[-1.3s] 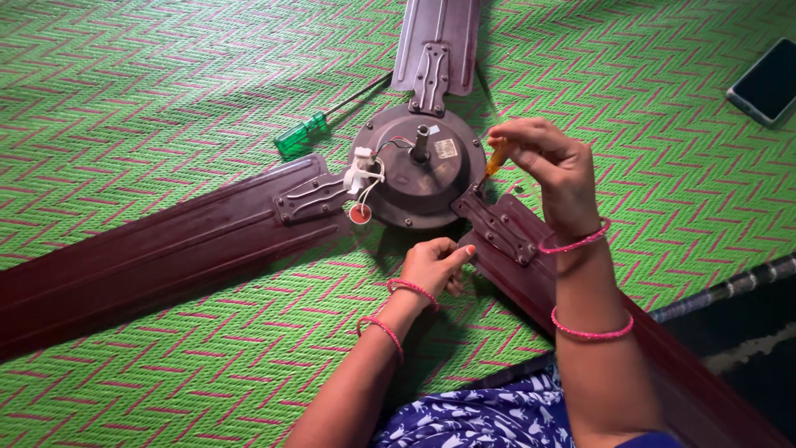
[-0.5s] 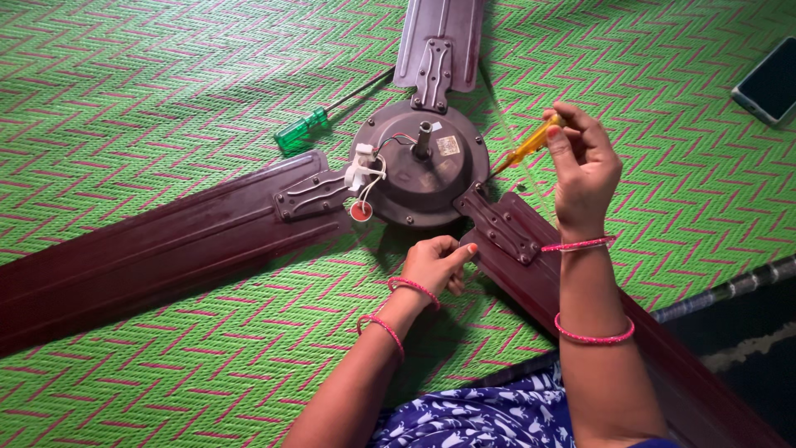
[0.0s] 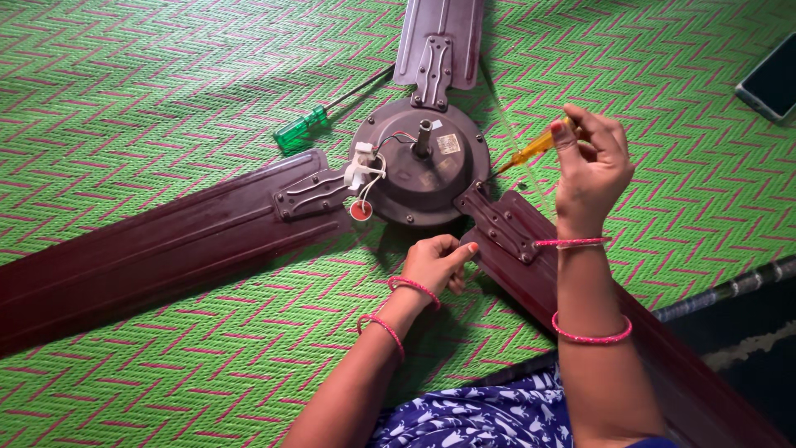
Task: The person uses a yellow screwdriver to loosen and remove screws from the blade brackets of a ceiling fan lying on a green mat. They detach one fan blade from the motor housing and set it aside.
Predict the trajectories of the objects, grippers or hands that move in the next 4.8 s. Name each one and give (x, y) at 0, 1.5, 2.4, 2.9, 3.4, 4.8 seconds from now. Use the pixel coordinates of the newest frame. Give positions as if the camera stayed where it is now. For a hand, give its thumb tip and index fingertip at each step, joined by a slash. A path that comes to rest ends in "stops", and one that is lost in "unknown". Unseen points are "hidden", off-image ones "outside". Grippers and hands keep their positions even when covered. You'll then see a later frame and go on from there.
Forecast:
yellow screwdriver: (532, 148) (526, 149) (512, 154) stops
right hand: (556, 121)/(568, 108) (553, 131)/(552, 116) (537, 141)/(529, 131) (541, 133)/(550, 115) stops

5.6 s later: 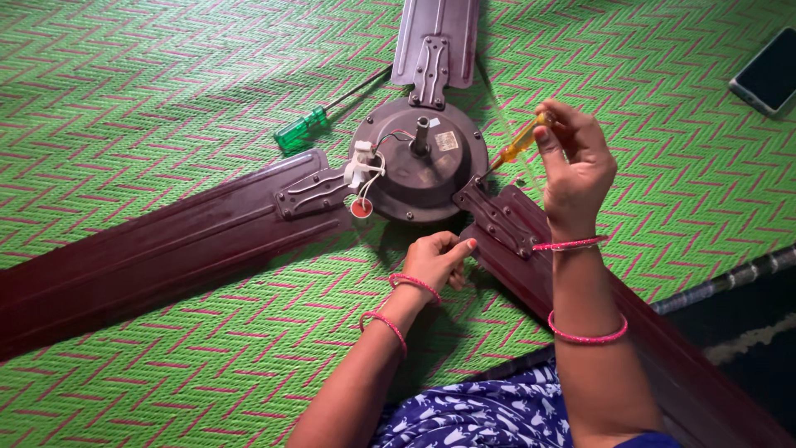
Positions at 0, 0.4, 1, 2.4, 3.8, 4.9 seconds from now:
yellow screwdriver: (517, 146) (520, 149) (515, 150) (513, 147) (504, 168) (499, 177)
right hand: (537, 129)/(549, 107) (527, 131)/(551, 116) (523, 137)/(550, 117) (549, 137)/(552, 108) (483, 167)/(490, 165) (480, 181)/(485, 177)

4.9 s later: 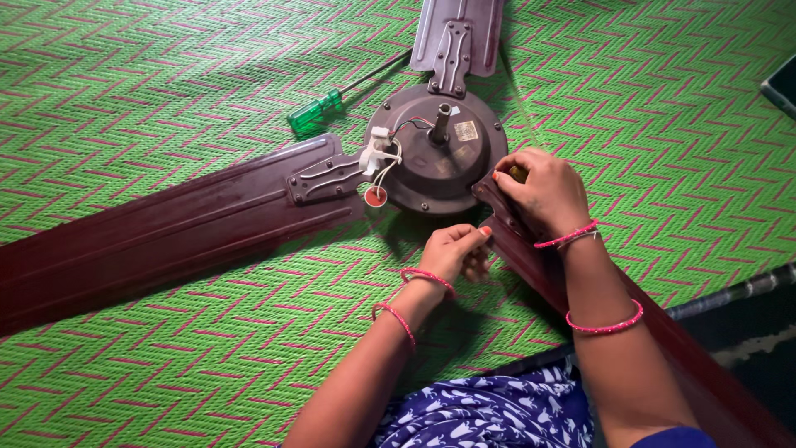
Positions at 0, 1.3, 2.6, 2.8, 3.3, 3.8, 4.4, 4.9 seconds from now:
small metal screw: (494, 174) (491, 176) (490, 174) (488, 175) (487, 176) (487, 174) (487, 171) (518, 168)
left hand: (485, 229)/(483, 249) (493, 220)/(495, 209) (493, 223)/(495, 214) stops
right hand: (497, 175)/(502, 170) (494, 179)/(504, 174) (493, 178)/(497, 172) (506, 182)/(492, 169) (499, 181)/(490, 172) (505, 184)/(491, 167) (517, 183)/(491, 169) (518, 174)/(524, 163)

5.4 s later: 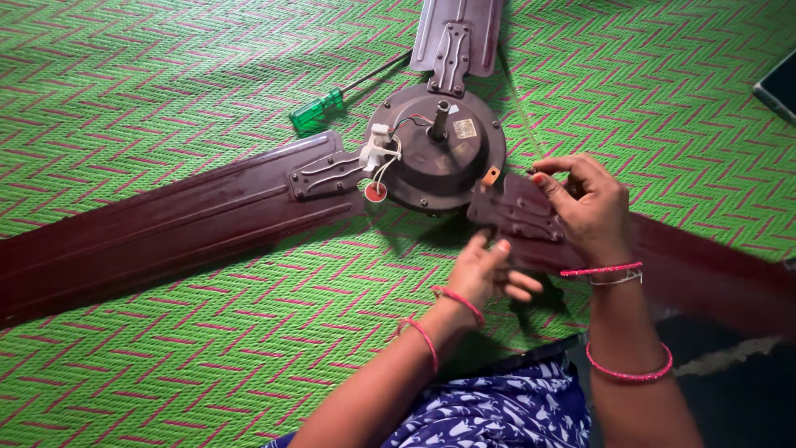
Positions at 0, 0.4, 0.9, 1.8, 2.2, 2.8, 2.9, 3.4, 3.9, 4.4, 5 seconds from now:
yellow screwdriver: hidden hidden hidden (434, 211) (433, 236) (425, 239) (426, 239) (318, 195) (292, 170) (246, 161) (297, 151)
maroon fan blade: (672, 268) (656, 199) (642, 201) (583, 228) stops
small metal screw: (530, 171) (527, 181) (465, 210) hidden hidden hidden hidden hidden hidden hidden hidden
left hand: (503, 243)/(507, 229) (535, 275)/(528, 273) (525, 303)/(502, 267) (437, 266)/(433, 233) (427, 249)/(416, 226) (425, 252)/(412, 230) (423, 247)/(413, 229) (341, 196)/(304, 179) (314, 173)/(250, 143) (273, 164)/(203, 134) (321, 155)/(253, 127)
right hand: (535, 177)/(541, 166) (534, 186)/(534, 172) (470, 219)/(471, 206) (423, 213)/(412, 189) (406, 233)/(407, 203) (393, 239)/(392, 213) (395, 241)/(395, 210) (436, 218)/(436, 195) (422, 232)/(421, 216) (421, 233)/(419, 219) (408, 235)/(405, 218)

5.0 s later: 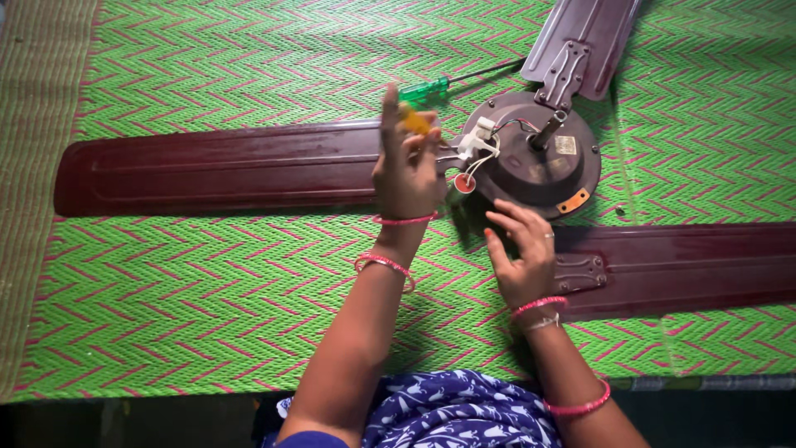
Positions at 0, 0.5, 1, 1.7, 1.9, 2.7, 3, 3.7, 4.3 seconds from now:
yellow screwdriver: (415, 123) (369, 164) (363, 162) (367, 164) (367, 164) (454, 139) (469, 136) (451, 75) (479, 111)
capacitor with white connector: (464, 184) (464, 184) (456, 191) (617, 64) (622, 95) (624, 128) (636, 129) (658, 141) (675, 113)
left hand: (434, 133)/(385, 90) (378, 161)/(318, 142) (375, 160)/(317, 145) (379, 162)/(322, 143) (380, 162)/(322, 144) (465, 149)/(431, 102) (482, 145)/(462, 97) (465, 93)/(454, 111) (475, 125)/(463, 118)
right hand: (488, 232)/(492, 215) (442, 210)/(452, 150) (476, 174)/(470, 164) (627, 96)/(622, 80) (626, 118)/(633, 103) (577, 149)/(583, 133) (571, 155)/(578, 140) (567, 164)/(609, 143) (596, 172)/(606, 154)

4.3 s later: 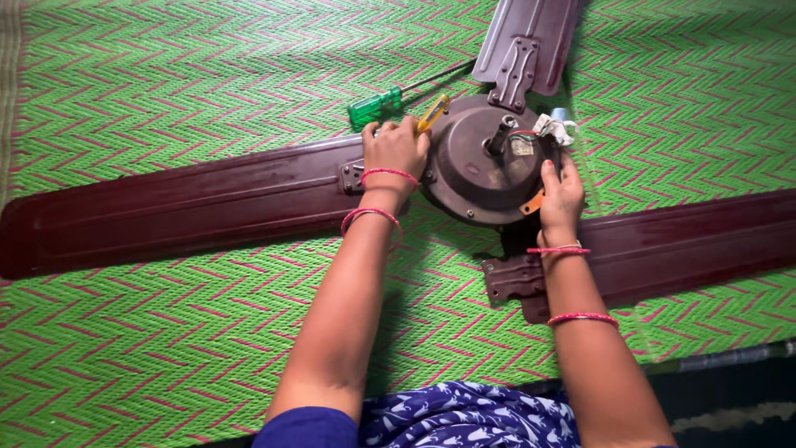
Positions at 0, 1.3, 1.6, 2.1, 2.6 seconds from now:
yellow screwdriver: (429, 118) (361, 121) stops
ceiling fan motor with blades: (488, 158) (429, 153) stops
left hand: (426, 132)/(415, 126) (365, 137)/(351, 135) stops
right hand: (547, 162)/(554, 144) (482, 209)/(503, 153) (483, 202)/(520, 136) (498, 201)/(505, 147) (517, 212)/(504, 200)

